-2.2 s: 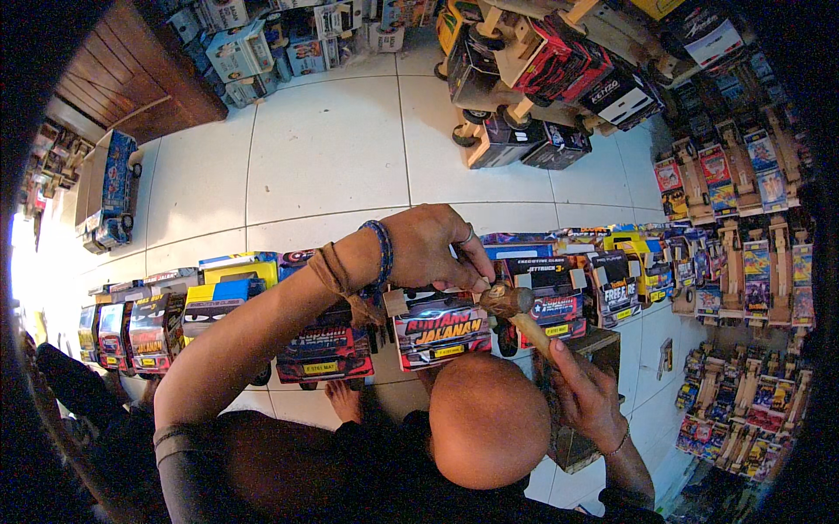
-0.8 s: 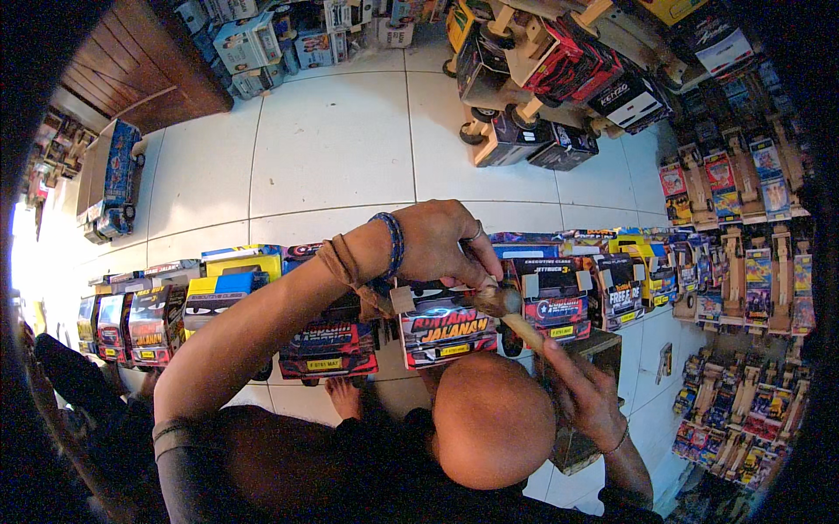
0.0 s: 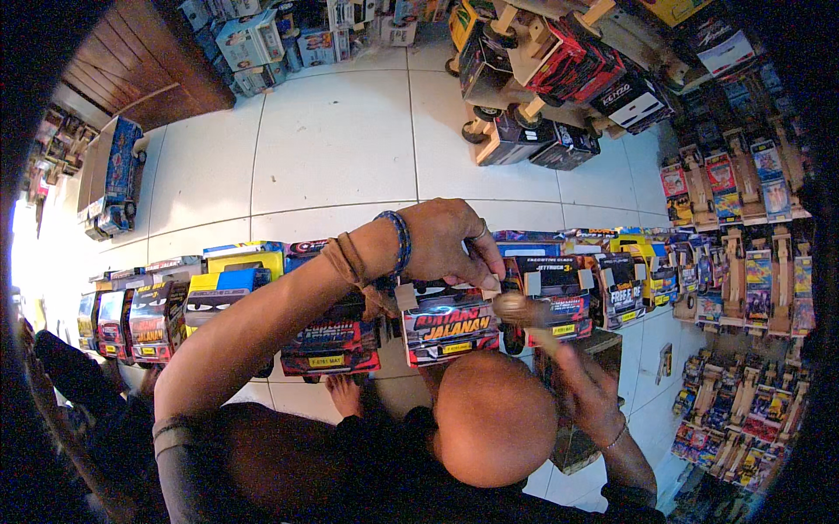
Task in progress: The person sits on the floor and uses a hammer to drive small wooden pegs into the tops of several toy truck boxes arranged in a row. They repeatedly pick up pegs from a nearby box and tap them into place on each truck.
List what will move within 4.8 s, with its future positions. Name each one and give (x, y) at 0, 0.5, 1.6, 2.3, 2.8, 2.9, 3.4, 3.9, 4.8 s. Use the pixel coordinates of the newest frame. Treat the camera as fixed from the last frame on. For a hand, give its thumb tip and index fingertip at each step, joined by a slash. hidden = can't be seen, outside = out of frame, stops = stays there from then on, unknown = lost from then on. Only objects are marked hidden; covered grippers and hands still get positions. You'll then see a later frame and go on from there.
wooden-handled hammer: (543, 338) (549, 334) (574, 310) (634, 401) (611, 425) (607, 428) (596, 438) (647, 405) (661, 329)
small square-tabbed wooden peg: hidden hidden hidden hidden hidden hidden hidden (631, 397) (587, 352)
left hand: (495, 290)/(493, 278) (498, 289)/(496, 279) (493, 289)/(490, 277) (546, 244)/(527, 233) (614, 399)/(618, 392) (598, 378)/(601, 374) (554, 356)/(554, 353) (622, 390)/(635, 390) (565, 369)/(583, 329)
right hand: (564, 376)/(555, 339) (554, 376)/(544, 341) (573, 360)/(588, 314) (611, 409)/(610, 399) (596, 437)/(606, 431) (590, 443)/(605, 433) (582, 453)/(605, 435) (638, 408)/(636, 397) (604, 373)/(610, 355)

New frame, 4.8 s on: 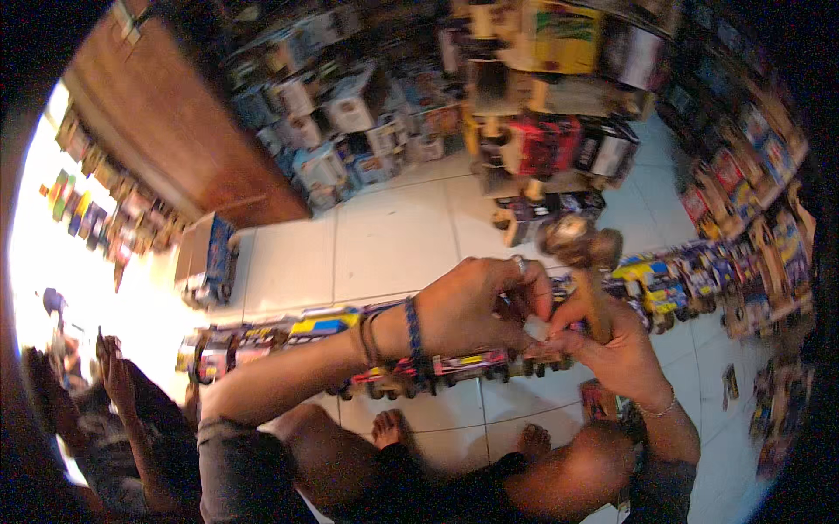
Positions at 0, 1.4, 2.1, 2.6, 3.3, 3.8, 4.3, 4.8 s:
wooden-handled hammer: (593, 301) (471, 284) (470, 310) (493, 373) (512, 395) (518, 382) (512, 383) (524, 357)
small square-tabbed wooden peg: (537, 329) (424, 312) (429, 330) (420, 333) (424, 337) stops
left hand: (529, 347)/(531, 315) (416, 311)/(436, 298) (418, 326)/(429, 315) (418, 330)/(424, 325) (423, 333)/(428, 326) stops
right hand: (552, 341)/(556, 329) (442, 317)/(450, 314) (428, 346)/(435, 349) (473, 403)/(473, 390) (491, 429)/(497, 420) (510, 424)/(513, 401) (512, 426)/(522, 396) (512, 412)/(520, 377)

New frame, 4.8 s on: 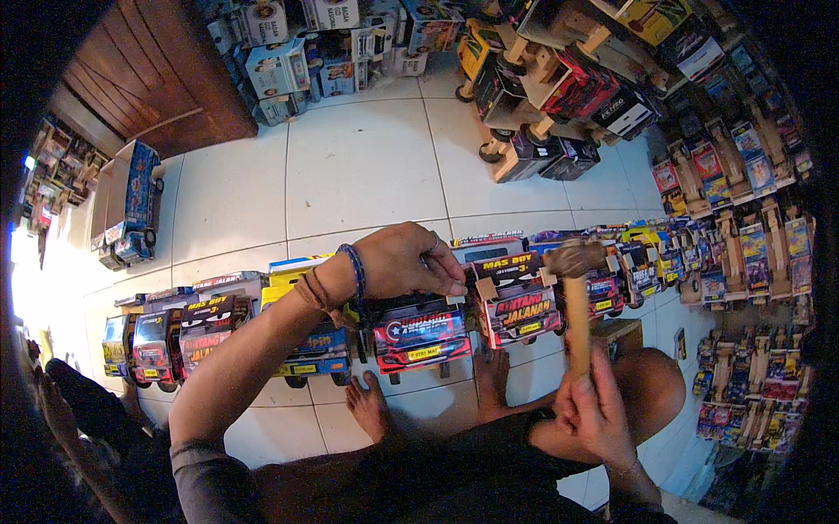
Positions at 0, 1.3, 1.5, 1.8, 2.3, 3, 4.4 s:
wooden-handled hammer: (577, 321) (510, 333) (505, 336) (544, 317) (498, 338) (513, 324) (757, 376)
left hand: (458, 295)/(453, 282) (450, 291)/(458, 279) (453, 291)/(459, 278) (457, 294)/(454, 281) (461, 296)/(457, 285) (459, 292)/(461, 281) (440, 275)/(436, 265)
right hand: (569, 383)/(568, 343) (535, 387)/(532, 336) (533, 387)/(528, 339) (546, 378)/(544, 327) (545, 397)/(530, 346) (544, 387)/(536, 334) (719, 402)/(705, 372)

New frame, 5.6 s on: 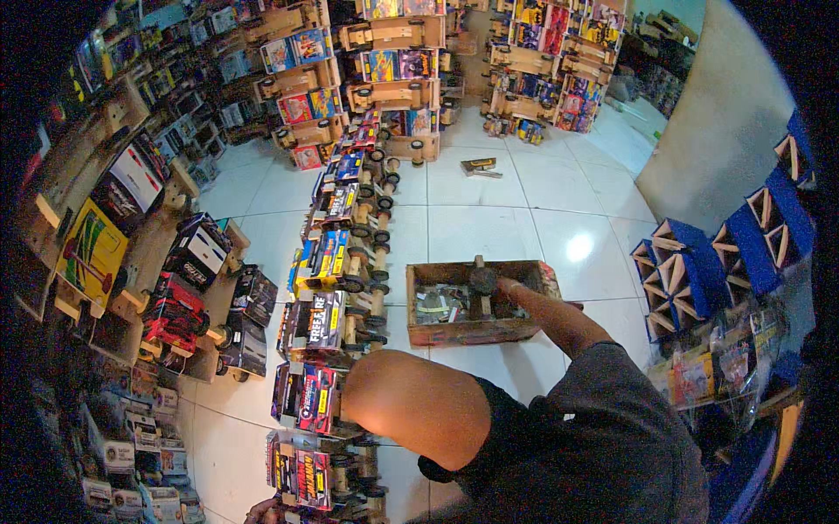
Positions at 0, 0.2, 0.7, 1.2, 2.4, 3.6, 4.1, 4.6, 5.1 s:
wooden-handled hammer: hidden hidden hidden (254, 501) (383, 471) (359, 473) (349, 477) stops
small square-tabbed wooden peg: hidden hidden (510, 271) outside outside outside stops
left hand: (271, 512)/(276, 502) (273, 514)/(276, 502) (270, 517)/(271, 500) outside/(231, 499) outside outside stops
right hand: (487, 295)/(490, 301) (490, 296)/(494, 297) (516, 276)/(519, 274) outside/(241, 522) (412, 493)/(378, 480) (379, 498)/(356, 476) (385, 493)/(362, 480) stops

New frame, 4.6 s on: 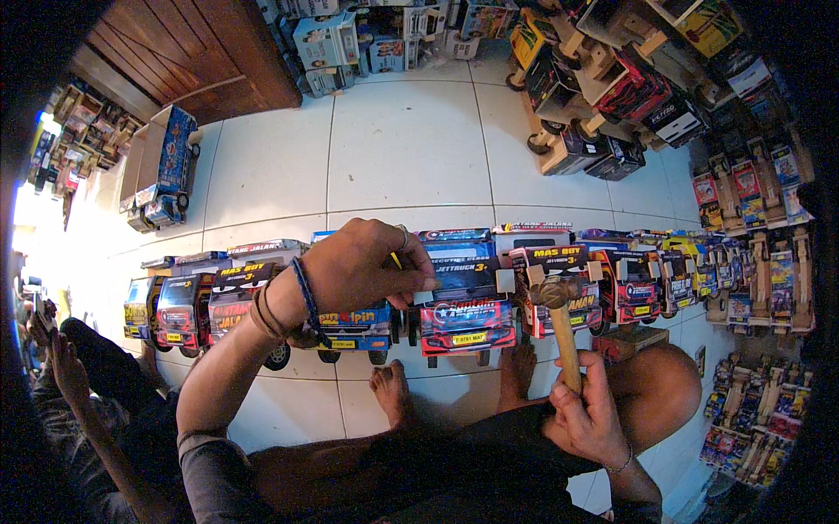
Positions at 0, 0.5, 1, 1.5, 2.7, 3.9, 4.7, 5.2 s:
wooden-handled hammer: (565, 341) (565, 342) (543, 339) (518, 334) (559, 349) (520, 341) (519, 324) (506, 339)
right hand: (558, 388)/(561, 363) (556, 390)/(559, 363) (553, 390)/(558, 350) (537, 393)/(540, 344) (548, 405)/(559, 357) (544, 400)/(537, 360) (503, 379)/(536, 326) (531, 400)/(531, 356)

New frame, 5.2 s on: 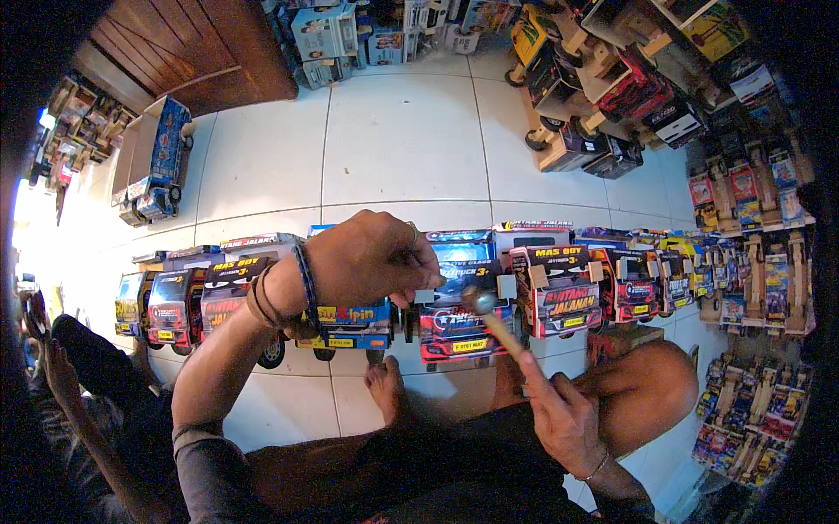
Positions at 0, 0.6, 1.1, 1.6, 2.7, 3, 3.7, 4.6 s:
wooden-handled hammer: (505, 337) (497, 316) (481, 309) (474, 300) (772, 432) (704, 415) (590, 443) (582, 447)
left hand: (431, 276)/(427, 278) (424, 282)/(418, 271) (421, 283)/(416, 276) (405, 287)/(411, 277) (564, 289)/(565, 261) (647, 370)/(643, 356) (572, 377)/(571, 375) (554, 358)/(548, 355)
right hand: (530, 398)/(531, 354) (491, 354)/(513, 330) (486, 356)/(505, 335) (486, 351)/(502, 330) (760, 430)/(748, 398) (702, 409)/(688, 401) (589, 442)/(588, 440) (580, 445)/(576, 445)

